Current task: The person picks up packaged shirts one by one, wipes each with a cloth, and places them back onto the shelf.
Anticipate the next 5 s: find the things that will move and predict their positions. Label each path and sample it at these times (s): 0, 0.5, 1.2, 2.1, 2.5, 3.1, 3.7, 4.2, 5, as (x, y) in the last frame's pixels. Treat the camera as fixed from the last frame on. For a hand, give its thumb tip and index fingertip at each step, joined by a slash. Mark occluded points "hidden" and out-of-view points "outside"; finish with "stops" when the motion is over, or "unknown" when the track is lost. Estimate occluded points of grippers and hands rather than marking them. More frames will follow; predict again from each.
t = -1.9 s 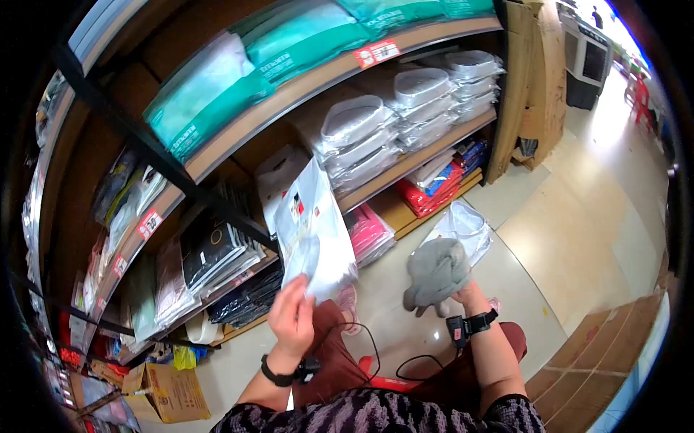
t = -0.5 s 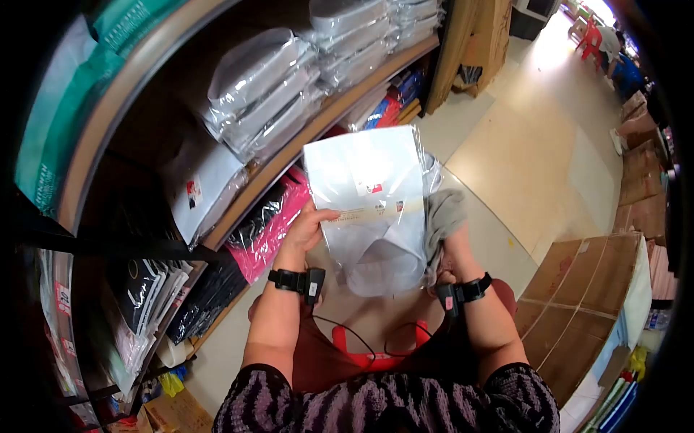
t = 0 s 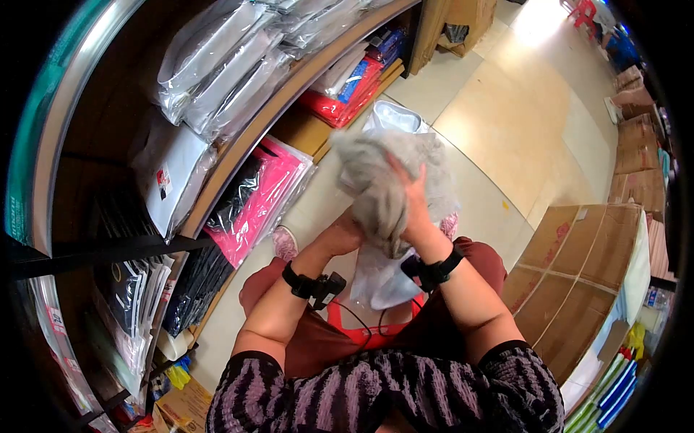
gray cloth: (377, 182) (436, 191) (406, 182) (465, 181) (489, 190) (411, 187) (410, 198) (389, 204) (450, 198)
packaged white shirt: (385, 260) (379, 212) (359, 146) (378, 157) (411, 175) (401, 223) (359, 159) (347, 158) (384, 161)
left hand: (381, 228)/(386, 196) (358, 213)/(360, 175) (350, 173)/(358, 166) (345, 166)/(342, 159) (389, 219)/(403, 180) (394, 206)/(398, 186) (321, 159)/(343, 153) (325, 162)/(337, 153) (349, 176)/(348, 165)
right hand: (371, 194)/(372, 161) (438, 165)/(433, 153) (394, 200)/(401, 169) (460, 163)/(449, 151) (483, 162)/(474, 152) (401, 192)/(415, 160) (396, 201)/(401, 179) (378, 217)/(375, 193) (432, 178)/(422, 161)

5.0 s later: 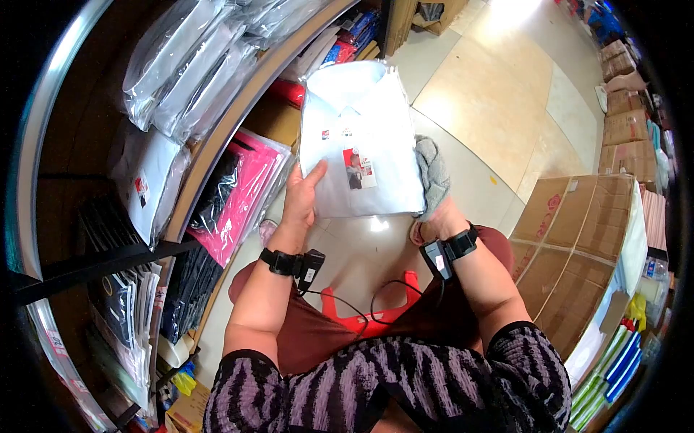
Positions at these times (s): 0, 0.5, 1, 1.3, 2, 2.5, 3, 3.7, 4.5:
gray cloth: (432, 175) (426, 183) (479, 150) (461, 148) (432, 150) (412, 162) (396, 167) (401, 166) (403, 168)
packaged white shirt: (360, 143) (358, 147) (370, 132) (370, 133) (365, 134) (357, 138) stops
packaged white shirt with black collar label: (150, 184) (150, 184) (150, 184) (150, 184) (150, 184) (150, 184) (150, 184) (136, 171) (135, 171)
left hand: (325, 162)/(324, 151) (316, 158)/(317, 147) (339, 156)/(334, 136) (339, 144)/(329, 134) (334, 146)/(318, 139) (331, 145)/(325, 131) (167, 176)/(139, 160) (169, 163)/(153, 149) (163, 167)/(159, 162)
right hand: (411, 156)/(400, 139) (437, 139)/(428, 135) (484, 128)/(481, 126) (450, 128)/(455, 122) (429, 148)/(433, 130) (414, 140)/(409, 137) (402, 143)/(395, 137) (405, 141)/(401, 131) (412, 143)/(406, 132)

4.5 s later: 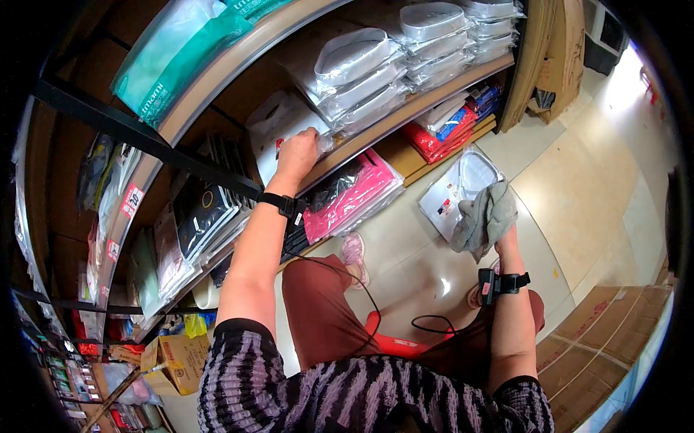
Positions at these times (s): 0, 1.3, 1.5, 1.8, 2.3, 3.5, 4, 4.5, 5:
gray cloth: (485, 220) (486, 236) (500, 233) (509, 225) (462, 196) (507, 210) (515, 226) (493, 226) (507, 237)
packaged white shirt with black collar label: (284, 132) (437, 207) (453, 201) (445, 197) (471, 213) (468, 229) (452, 226) (436, 184) (467, 202)
left hand: (316, 140)/(313, 135) (388, 217)/(377, 204) (407, 186)/(418, 186) (416, 192)/(419, 173) (451, 219)/(454, 194) (437, 231)/(453, 217) (429, 213)/(441, 198) (403, 164)/(407, 154) (428, 191)/(417, 160)
right hand: (497, 201)/(496, 193) (472, 224)/(475, 218) (495, 217)/(493, 208) (500, 216)/(505, 205) (443, 214)/(449, 191) (490, 218)/(491, 205) (506, 221)/(507, 206) (474, 223)/(477, 198) (496, 238)/(494, 231)

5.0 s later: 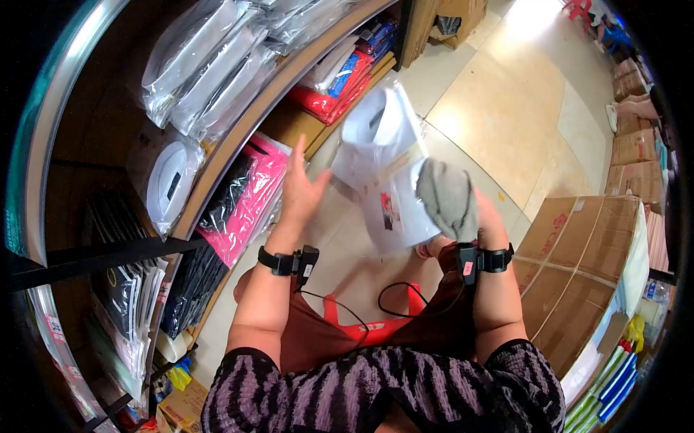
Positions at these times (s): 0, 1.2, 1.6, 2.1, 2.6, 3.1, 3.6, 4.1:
gray cloth: (448, 198) (443, 192) (478, 170) (422, 199) (441, 184) (462, 174) (410, 200) (445, 197)
packaged white shirt with black collar label: (386, 168) (378, 215) (375, 195) (350, 166) (369, 169) (389, 156) (363, 149) (402, 186)
left hand: (334, 173)/(309, 139) (360, 201)/(362, 197) (336, 176)/(343, 170) (291, 150)/(303, 145) (315, 163)/(327, 162) (351, 182)/(365, 182) (355, 181)/(373, 184) (356, 210)/(357, 203)
right hand: (435, 204)/(430, 194) (431, 197)/(429, 176) (461, 164)/(464, 142) (408, 210)/(403, 178) (427, 189)/(422, 163) (454, 159)/(451, 141) (392, 200)/(392, 185) (429, 197)/(423, 175)

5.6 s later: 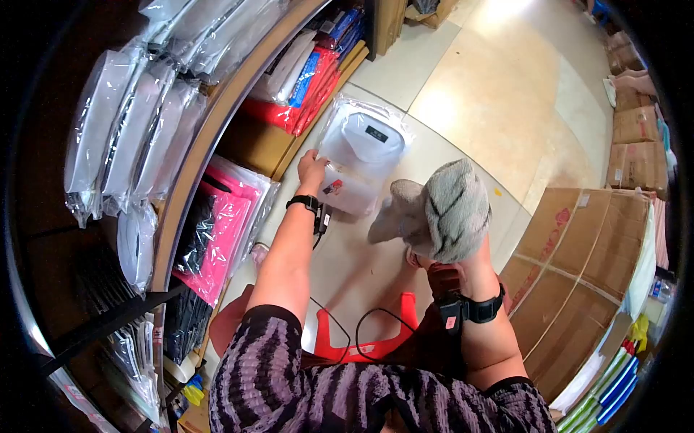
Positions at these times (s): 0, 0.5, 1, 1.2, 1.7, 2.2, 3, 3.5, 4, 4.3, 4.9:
gray cloth: (442, 212) (429, 216) (406, 221) (392, 233) (375, 244) (347, 287) (417, 280) (410, 229) (335, 240) (403, 230) (341, 247)
packaged white shirt with black collar label: (360, 157) (359, 163) (343, 177) stops
packaged white shirt with black collar label: (136, 240) (136, 240) (136, 240) (136, 240) (105, 234) (163, 347) (332, 245) (304, 209) (348, 312) (355, 281) (292, 181)
left hand: (326, 158)/(317, 152) (324, 163)/(311, 153) (300, 184)/(290, 168) (191, 224)/(179, 209) (108, 281)/(102, 270) outside (258, 259)/(258, 240) (254, 234)/(252, 208) (336, 286)/(340, 252) (343, 305)/(355, 271) (282, 240)/(278, 212)
right hand: (437, 204)/(442, 179) (415, 221)/(424, 188) (384, 232)/(391, 210) (375, 240)/(381, 215) (369, 248)/(371, 212) (344, 306)/(322, 268) (384, 282)/(386, 277) (387, 215)/(391, 209) (320, 256)/(314, 226) (383, 197)/(383, 184) (340, 253)/(336, 220)

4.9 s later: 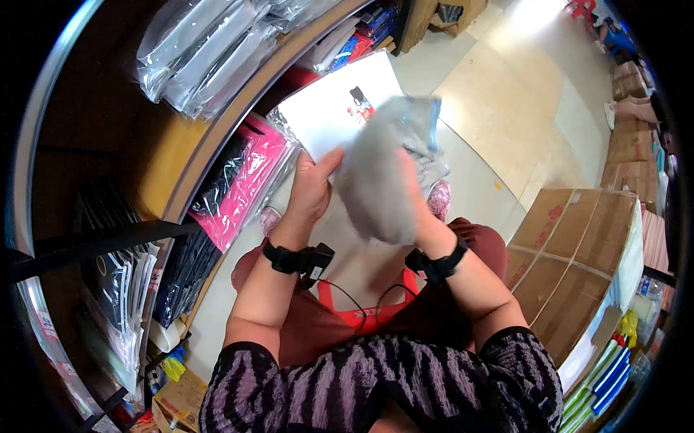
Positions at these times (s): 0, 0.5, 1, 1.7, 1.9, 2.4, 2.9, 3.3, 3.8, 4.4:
gray cloth: (382, 173) (418, 177) (445, 160) (459, 166) (444, 168) (420, 176) (450, 154) (444, 158) (419, 176) (424, 175)
packaged white shirt with black collar label: (342, 119) (357, 158) (377, 134) (377, 118) (372, 115) (379, 126) (387, 139) (376, 187) (359, 154) (363, 158)
left hand: (339, 151)/(337, 130) (329, 148)/(332, 129) (361, 171)/(363, 154) (346, 143)/(359, 136) (354, 142)/(367, 135) (369, 153)/(387, 153) (368, 180)/(363, 160) (348, 171)/(342, 147) (309, 135)/(314, 128) (318, 149)/(321, 142)
right hand: (380, 179)/(381, 149) (406, 150)/(412, 131) (433, 137)/(441, 121) (451, 139)/(442, 118) (453, 141)/(431, 124) (404, 158)/(413, 148) (430, 155)/(432, 129) (428, 154)/(426, 132) (403, 171)/(404, 148) (411, 168)/(409, 153)

